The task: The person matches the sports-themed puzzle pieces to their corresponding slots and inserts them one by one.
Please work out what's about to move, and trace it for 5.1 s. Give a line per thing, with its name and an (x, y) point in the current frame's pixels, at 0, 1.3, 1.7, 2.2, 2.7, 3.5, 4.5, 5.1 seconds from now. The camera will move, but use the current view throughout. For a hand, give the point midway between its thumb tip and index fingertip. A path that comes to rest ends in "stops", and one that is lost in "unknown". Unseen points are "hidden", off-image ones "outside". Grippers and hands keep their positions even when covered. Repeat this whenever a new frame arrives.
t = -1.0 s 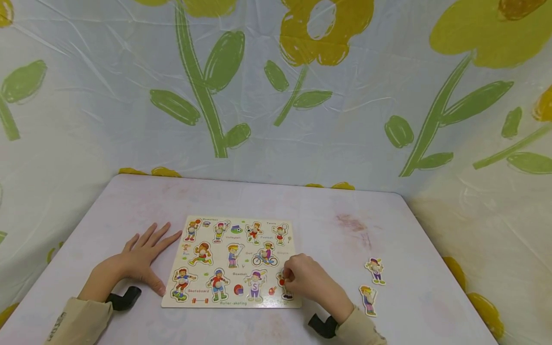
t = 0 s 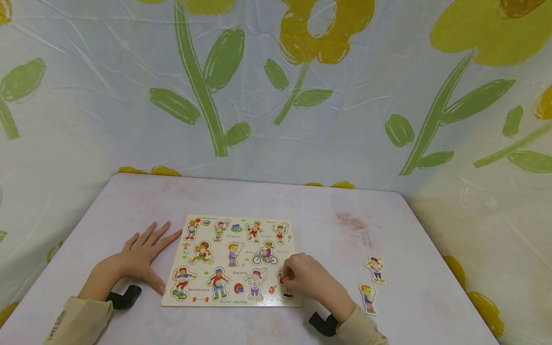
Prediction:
golfer puzzle piece: (368, 299) (368, 299) (368, 299) (368, 299) (368, 299) (368, 299) (364, 289) (351, 276)
right hand: (297, 280) (340, 273) (359, 274) (378, 279) (378, 289) (378, 300) (374, 290) (361, 277)

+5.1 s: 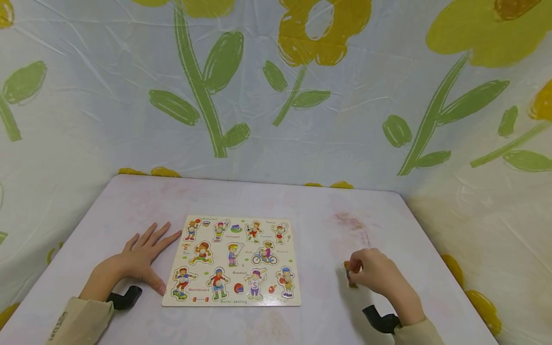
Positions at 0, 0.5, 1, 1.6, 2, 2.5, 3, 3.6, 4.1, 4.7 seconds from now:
golfer puzzle piece: (350, 274) (339, 262) (318, 247) (293, 237) (273, 234) (251, 236) (240, 242) (231, 253) stops
right hand: (360, 276) (349, 263) (327, 248) (301, 238) (282, 236) (259, 238) (250, 244) (243, 254) stops

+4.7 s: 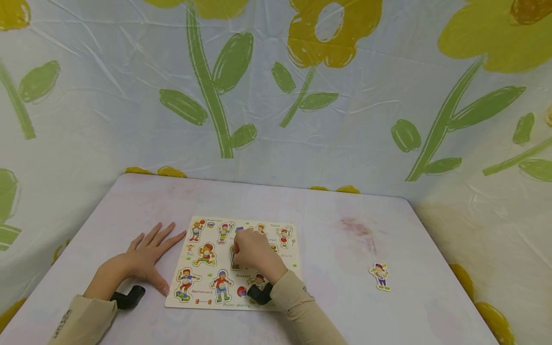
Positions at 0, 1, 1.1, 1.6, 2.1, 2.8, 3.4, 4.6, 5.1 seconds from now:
right hand: (246, 259) (254, 245) (257, 243) (265, 238) (287, 239) (325, 239) (355, 242) (390, 269) (387, 272)

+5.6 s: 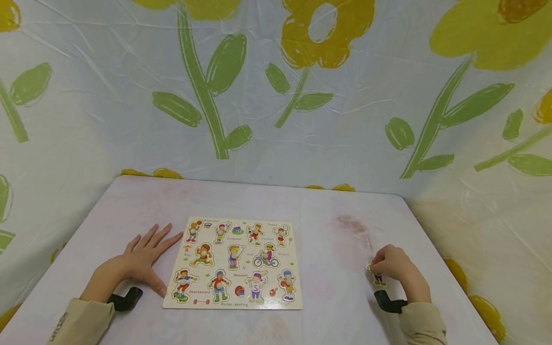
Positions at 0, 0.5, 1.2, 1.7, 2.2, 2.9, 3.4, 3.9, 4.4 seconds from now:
baseball player puzzle piece: (377, 272) (369, 264) (351, 251) (335, 246) (311, 246) (284, 254) (271, 264) (260, 274) (255, 286)
right hand: (382, 269) (375, 262) (357, 251) (341, 244) (317, 244) (290, 253) (278, 262) (269, 273) (264, 282)

